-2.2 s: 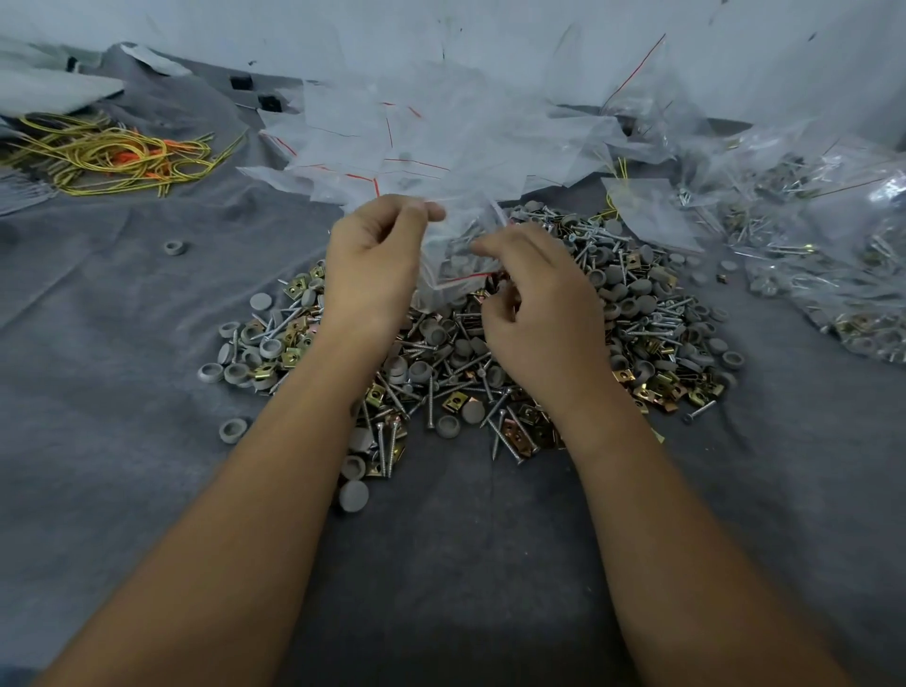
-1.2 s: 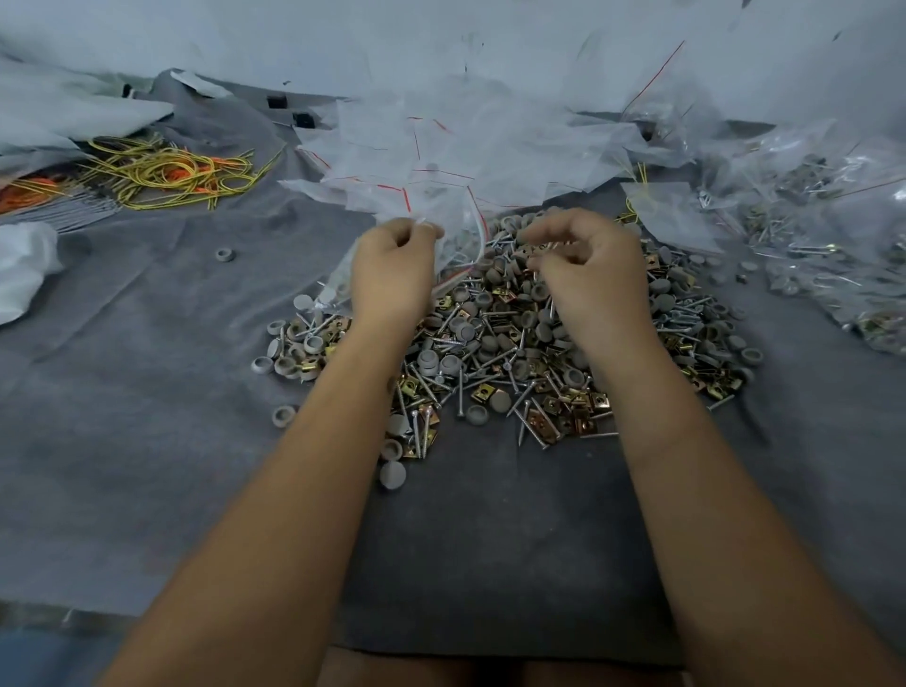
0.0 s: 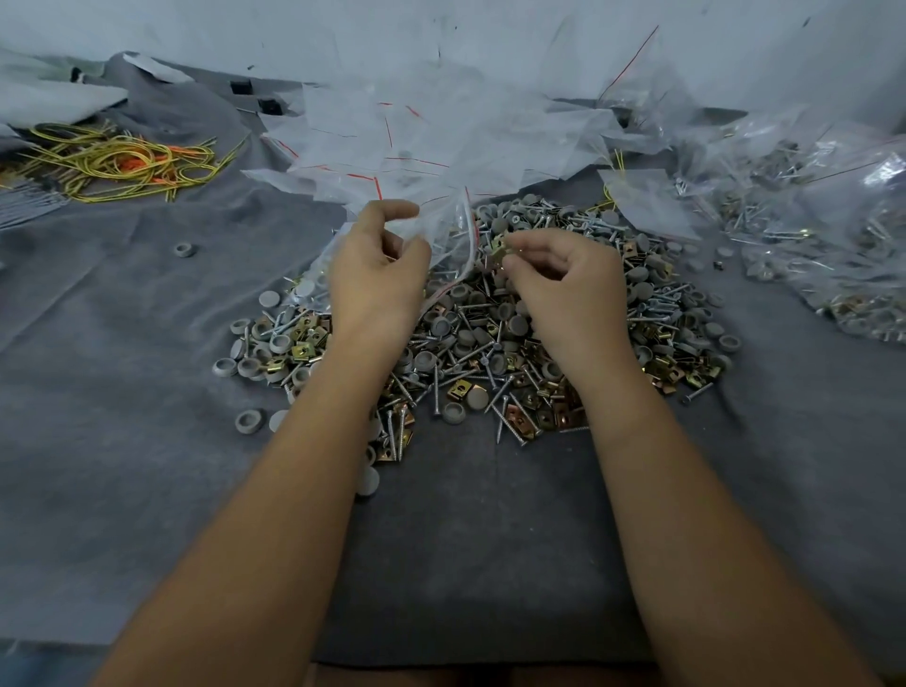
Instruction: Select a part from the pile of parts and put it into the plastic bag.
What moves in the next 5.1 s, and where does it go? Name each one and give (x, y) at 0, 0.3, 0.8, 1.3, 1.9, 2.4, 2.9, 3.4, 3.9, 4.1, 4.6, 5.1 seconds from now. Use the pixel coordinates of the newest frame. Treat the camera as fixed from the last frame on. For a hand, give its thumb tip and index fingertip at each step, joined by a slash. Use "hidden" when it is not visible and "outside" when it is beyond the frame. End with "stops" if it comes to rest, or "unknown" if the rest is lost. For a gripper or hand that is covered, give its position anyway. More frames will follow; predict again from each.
clear zip bag with red seal: (422, 255) (423, 265) (429, 271) (439, 261) (436, 262) (420, 250) (428, 252) (435, 257) (435, 258) (439, 259) (442, 265) (428, 257)
small brass clip: (497, 255) (488, 258) (489, 258) (503, 245) (477, 247) hidden hidden hidden hidden hidden hidden hidden
small brass clip: hidden hidden hidden hidden hidden hidden hidden hidden (536, 248) (530, 227) (464, 263) hidden
left hand: (416, 237)/(423, 210) (447, 249)/(487, 222) (476, 263)/(491, 253) (431, 227)/(444, 214) (465, 237)/(489, 226) (399, 208)/(423, 201) (408, 213)/(430, 210) (417, 223)/(438, 222) (421, 224)/(442, 224) (429, 226)/(446, 233) (445, 232)/(462, 231) (418, 221)/(443, 218)
right hand: (508, 257)/(503, 233) (500, 262)/(497, 243) (504, 253)/(498, 243) (514, 242)/(511, 232) (477, 259)/(476, 253) (540, 228)/(523, 193) (536, 264)/(527, 244) (541, 279)/(539, 263) (544, 244)/(537, 245) (531, 238)/(529, 218) (468, 270)/(463, 253) (563, 228)/(541, 204)

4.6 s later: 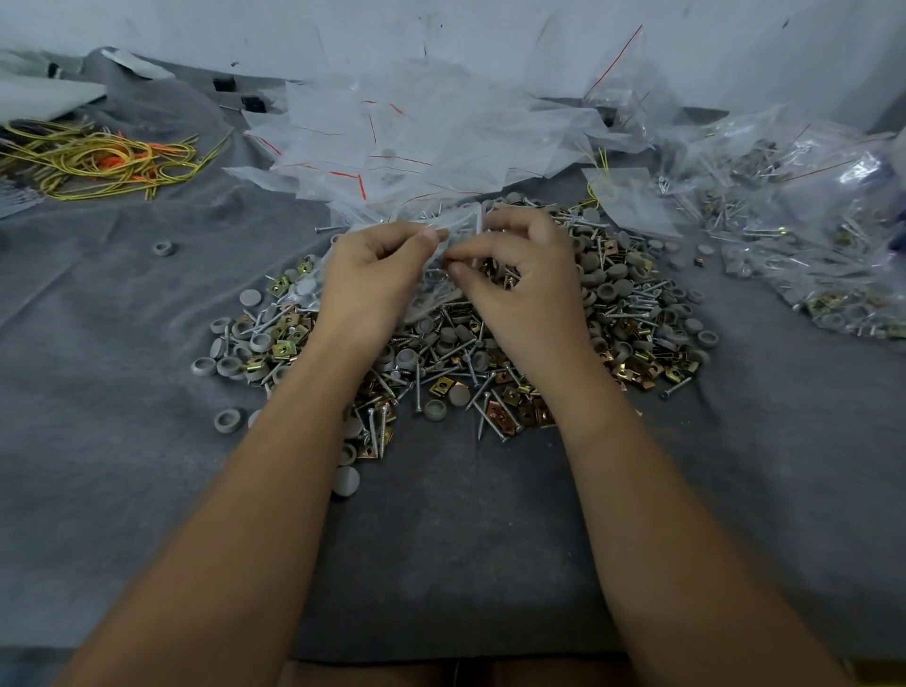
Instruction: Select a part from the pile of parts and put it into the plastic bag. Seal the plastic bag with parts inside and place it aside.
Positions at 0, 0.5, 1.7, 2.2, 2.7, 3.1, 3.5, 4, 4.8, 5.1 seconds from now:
small brass clip: hidden hidden (528, 258) (501, 220) hidden hidden hidden hidden hidden hidden
small brass clip: hidden hidden hidden hidden hidden hidden hidden (531, 265) (509, 231) (458, 254)
left hand: (425, 229)/(443, 229) (398, 219)/(424, 215) (407, 223)/(433, 225) (417, 221)/(436, 231) (448, 235)/(462, 228) (396, 217)/(415, 212) (405, 225)/(425, 222) (409, 228)/(427, 223) (416, 230)/(434, 230) (441, 237)/(461, 234)
right hand: (449, 267)/(444, 251) (543, 226)/(521, 202) (539, 257)/(527, 240) (507, 232)/(499, 218) (445, 271)/(441, 253) (565, 236)/(543, 199) (525, 259)/(521, 225) (534, 266)/(530, 254) (509, 236)/(506, 227) (460, 261)/(458, 252)

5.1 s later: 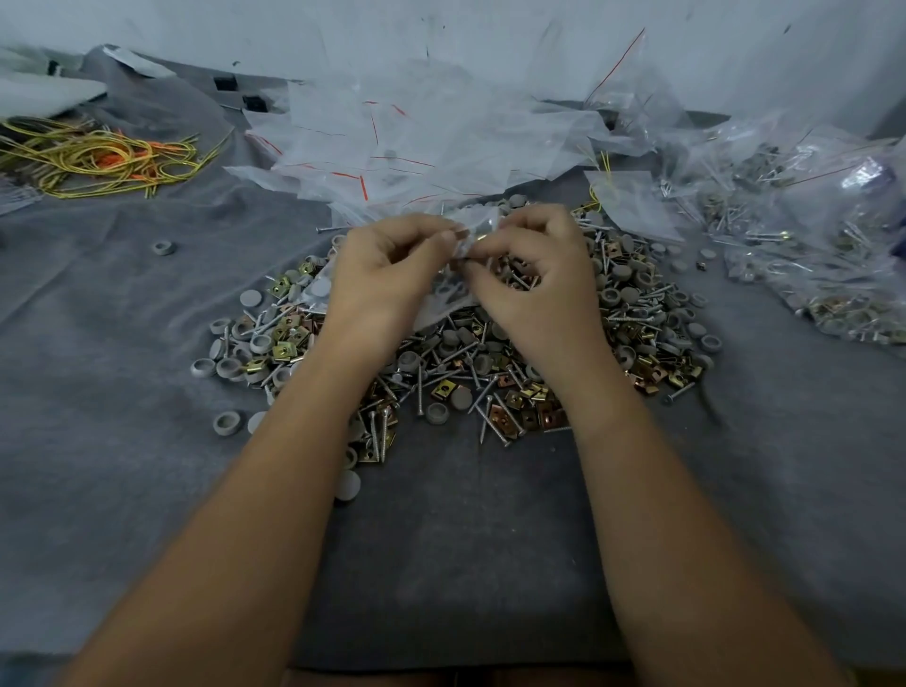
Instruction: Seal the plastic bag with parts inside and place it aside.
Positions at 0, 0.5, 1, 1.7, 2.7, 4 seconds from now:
clear zip bag with red seal: (432, 269) (475, 253) (470, 251) (473, 288) (472, 286) (479, 300)
left hand: (445, 238)/(465, 236) (511, 284)/(501, 206) (408, 178)/(457, 198) (424, 197)/(443, 199) (410, 186)/(418, 224) (463, 235)/(468, 227)
right hand: (464, 262)/(461, 254) (527, 225)/(511, 221) (545, 193)/(527, 196) (523, 221)/(521, 219) (542, 226)/(534, 231) (502, 247)/(513, 237)

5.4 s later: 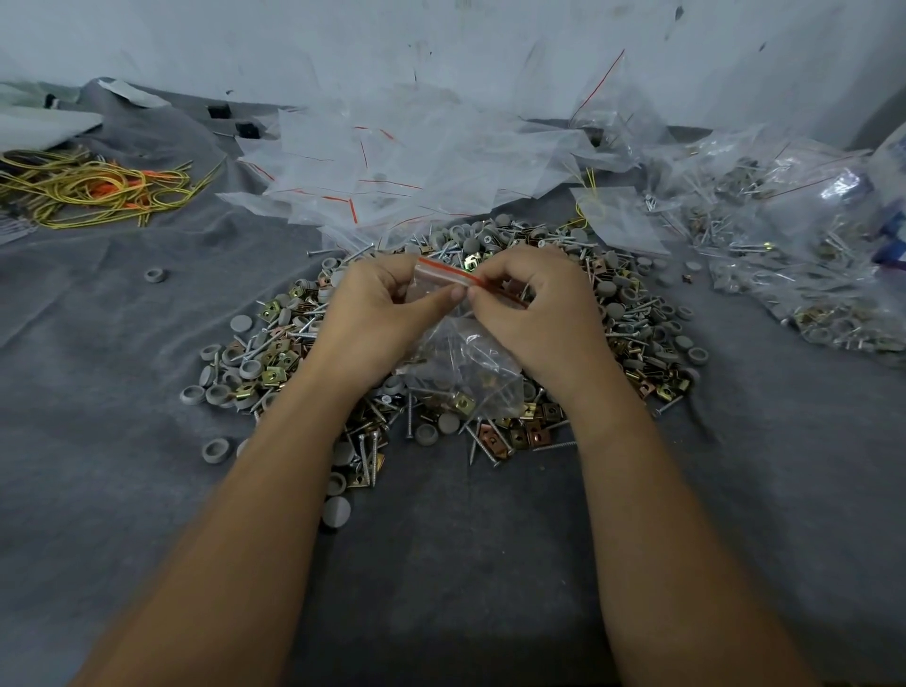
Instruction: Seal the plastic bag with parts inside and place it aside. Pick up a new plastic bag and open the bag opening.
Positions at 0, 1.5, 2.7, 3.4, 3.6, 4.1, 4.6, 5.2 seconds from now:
clear zip bag with red seal: (462, 343) (459, 351) (517, 237) (655, 221) (828, 268) (878, 347) (839, 330) (839, 330)
left hand: (465, 288)/(474, 283) (455, 267)/(453, 280) (443, 278)/(457, 288) (668, 287)/(665, 275) (794, 326)/(764, 295) (741, 342)/(767, 323) (431, 270)/(454, 268) (406, 220)/(416, 227)
right hand: (468, 290)/(463, 285) (457, 283)/(459, 285) (593, 201)/(585, 206) (719, 270)/(705, 294) (890, 324)/(871, 324) (796, 305)/(841, 267) (466, 247)/(439, 244) (481, 239)/(459, 235)

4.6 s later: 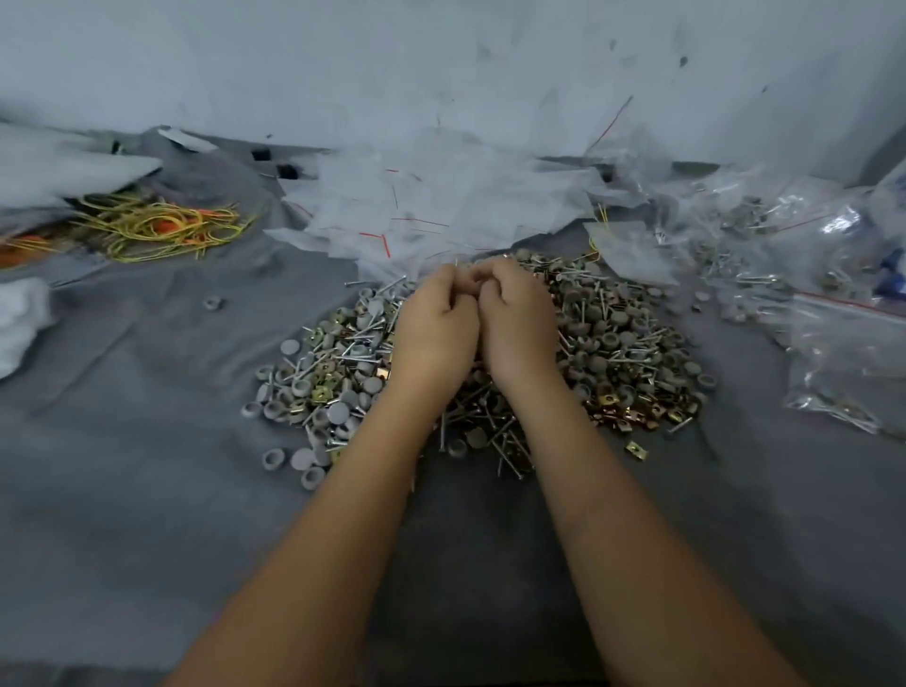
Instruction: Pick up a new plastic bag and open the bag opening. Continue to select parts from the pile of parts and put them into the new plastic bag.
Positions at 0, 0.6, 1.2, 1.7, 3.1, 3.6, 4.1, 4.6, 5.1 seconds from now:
clear zip bag with red seal: hidden (435, 218) (454, 261) (349, 223) (455, 261) (417, 248) (397, 293) (403, 291) (409, 286)
clear zip bag with red seal: hidden hidden (477, 241) (557, 201) hidden hidden hidden hidden hidden
gray plastic cap: hidden hidden hidden hidden hidden hidden (468, 376) (474, 370) (481, 303)
left hand: (461, 303)/(482, 301) (434, 255)/(443, 261) (448, 272)/(466, 300) (345, 252)/(370, 230) (497, 316)/(493, 306) (399, 253)/(402, 244) (434, 315)/(444, 324) (437, 316)/(444, 324) (432, 305)/(443, 314)
right hand: (491, 283)/(467, 279) (505, 276)/(485, 271) (467, 281)/(480, 257) (590, 237)/(639, 208) (492, 291)/(493, 294) (488, 288)/(489, 276) (459, 373)/(480, 371) (467, 371)/(466, 366) (484, 306)/(476, 298)

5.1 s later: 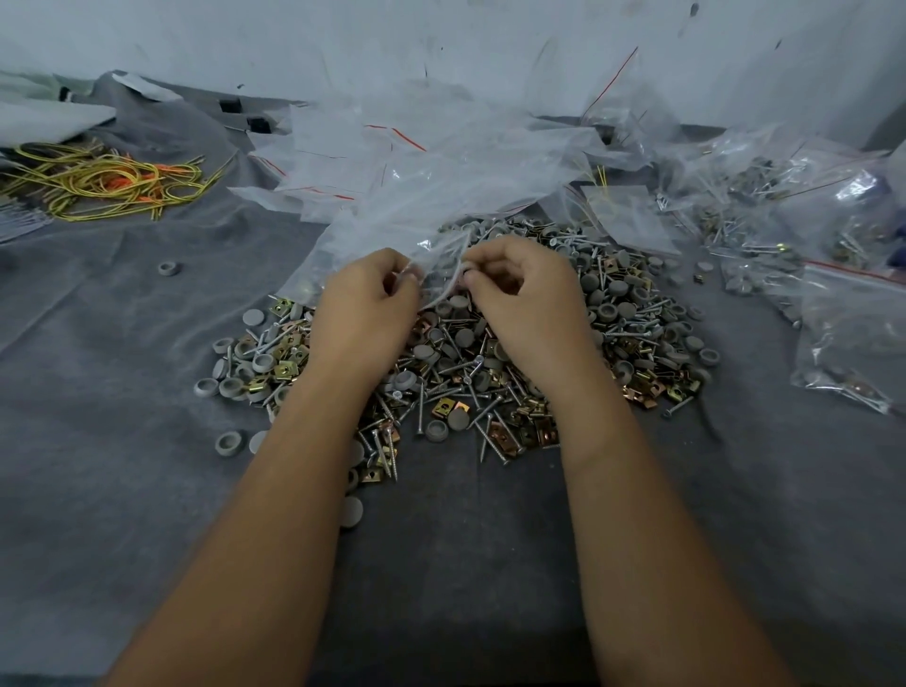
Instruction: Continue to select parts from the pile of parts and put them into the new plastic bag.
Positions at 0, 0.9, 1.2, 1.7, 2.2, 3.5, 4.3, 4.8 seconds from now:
clear zip bag with red seal: (385, 248) (432, 234) (422, 232) (379, 246) (382, 247) (417, 235) (371, 219) (402, 252)
gray plastic cap: hidden hidden hidden (462, 338) (459, 334) (464, 280) hidden hidden
left hand: (411, 270)/(424, 280) (461, 259)/(473, 250) (420, 242)/(432, 224) (405, 261)/(415, 273) (406, 262)/(419, 275) (429, 251)/(419, 263) (363, 232)/(359, 243) (408, 260)/(413, 273)
right hand: (469, 272)/(460, 262) (453, 279)/(442, 269) (460, 258)/(445, 250) (470, 323)/(451, 325) (454, 329)/(441, 313) (465, 278)/(459, 273) (503, 247)/(482, 230) (482, 294)/(480, 268)

